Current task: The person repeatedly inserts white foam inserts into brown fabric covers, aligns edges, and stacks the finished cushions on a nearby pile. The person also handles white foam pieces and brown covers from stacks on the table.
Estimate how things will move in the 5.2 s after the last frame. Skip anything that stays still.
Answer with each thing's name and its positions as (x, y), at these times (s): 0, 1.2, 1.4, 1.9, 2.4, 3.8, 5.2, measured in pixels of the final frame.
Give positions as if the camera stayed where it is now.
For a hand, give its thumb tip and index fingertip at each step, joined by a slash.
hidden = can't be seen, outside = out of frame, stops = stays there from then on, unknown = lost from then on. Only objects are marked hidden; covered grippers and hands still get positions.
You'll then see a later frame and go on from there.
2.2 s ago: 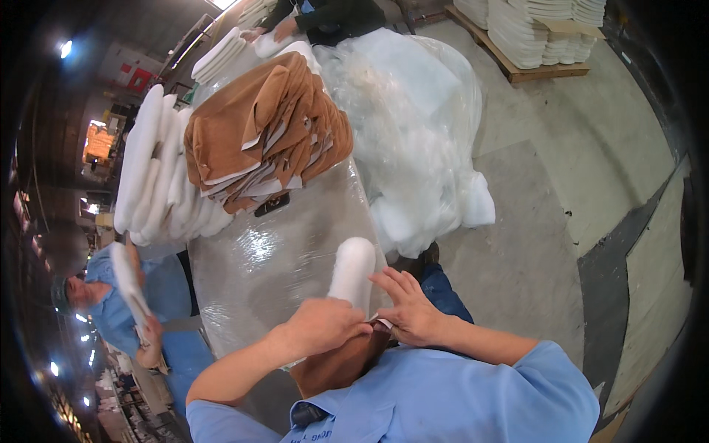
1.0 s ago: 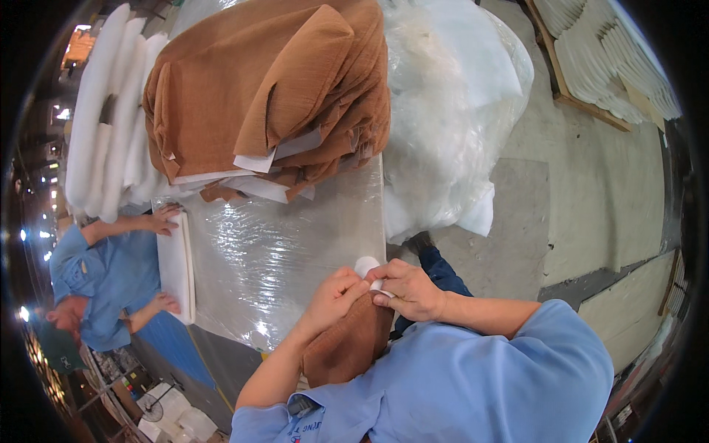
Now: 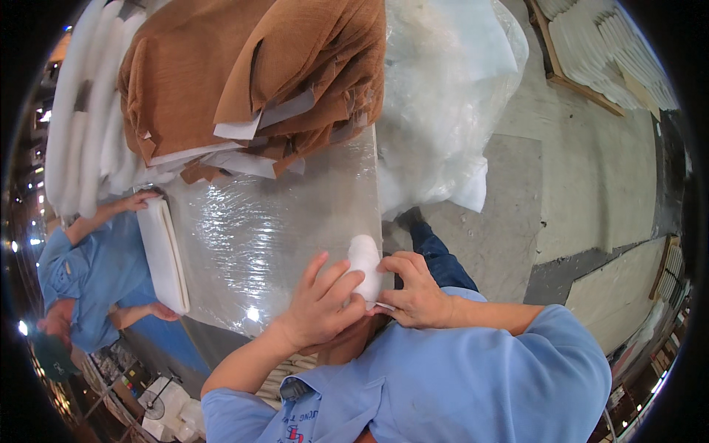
brown fabric cushion cover: (349, 342) (356, 356) (356, 342) (351, 308) (344, 300) (379, 309) (384, 301)
white foam cushion insert: (364, 266) (372, 267) (370, 262) (366, 236) (362, 236) (386, 240) (390, 238)
left hand: (368, 309)/(355, 303) (386, 326)/(369, 315) (379, 310)/(368, 298) (366, 254)/(364, 259) (363, 243)/(366, 258) (377, 254)/(368, 265) (350, 278)/(344, 281)
right hand: (375, 311)/(379, 298) (383, 326)/(388, 310) (377, 315)/(382, 297) (371, 268)/(372, 262) (371, 250)/(370, 260) (391, 242)/(377, 248) (390, 266)/(380, 262)

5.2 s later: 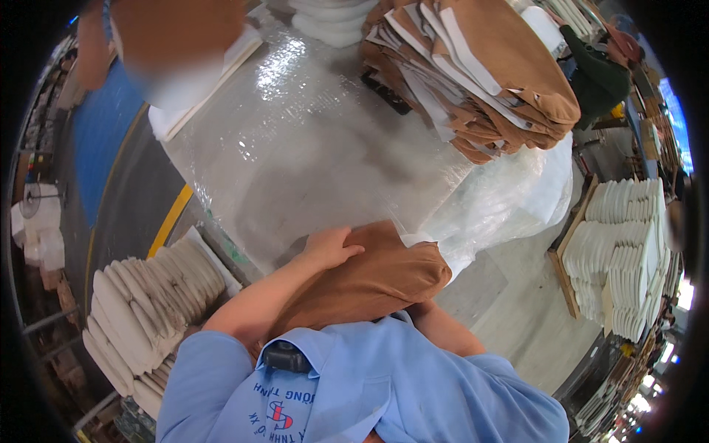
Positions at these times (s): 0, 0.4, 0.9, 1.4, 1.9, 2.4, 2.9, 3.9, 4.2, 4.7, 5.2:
brown fabric cushion cover: (363, 282) (355, 283) (350, 291) (373, 205) (358, 231) (330, 244) (335, 256) (350, 271) (346, 271) (336, 267) (342, 271)
white foam cushion insert: (414, 238) (278, 293) (284, 288) (318, 273) (356, 255) (394, 236) (400, 233) (389, 228) (390, 230) (393, 231) (410, 233)
left hand: (362, 240)/(349, 240) (322, 254)/(312, 256) (315, 323)/(319, 317) (345, 220)/(328, 192) (360, 219)/(364, 178) (354, 221)/(351, 219) (359, 216)/(355, 222) (356, 223)/(358, 230) (359, 236)/(360, 241) (344, 226)/(346, 228) (369, 239)/(365, 250)
right hand: (392, 259)/(381, 251) (428, 237)/(416, 241) (325, 259)/(337, 242) (359, 178)/(352, 190) (365, 220)/(348, 214) (368, 255)/(358, 251) (374, 266)/(365, 269) (393, 268)/(380, 264) (396, 262)/(387, 257) (403, 262)/(381, 245) (416, 261)/(401, 252)

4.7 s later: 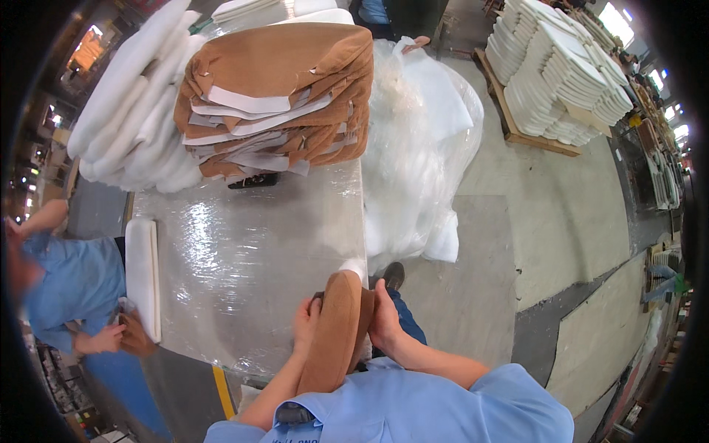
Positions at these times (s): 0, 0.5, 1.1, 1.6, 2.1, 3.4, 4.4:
brown fabric cushion cover: (337, 331) (345, 330) (377, 334) (381, 334) (367, 328) (368, 343) (392, 344)
white foam cushion insert: (353, 268) (366, 257) (383, 271) (385, 277) (382, 269) (398, 283) (395, 299)
left hand: (316, 297)/(321, 298) (340, 290)/(349, 300) (346, 277)/(347, 291) (356, 266)/(352, 283) (358, 281)/(360, 290) (384, 280)/(372, 291) (388, 314)/(380, 314)
right hand: (380, 282)/(354, 286) (392, 271)/(375, 276) (394, 287)/(371, 297) (392, 291)/(368, 302) (398, 277)/(375, 289) (387, 311)/(374, 315) (419, 303)/(414, 300)

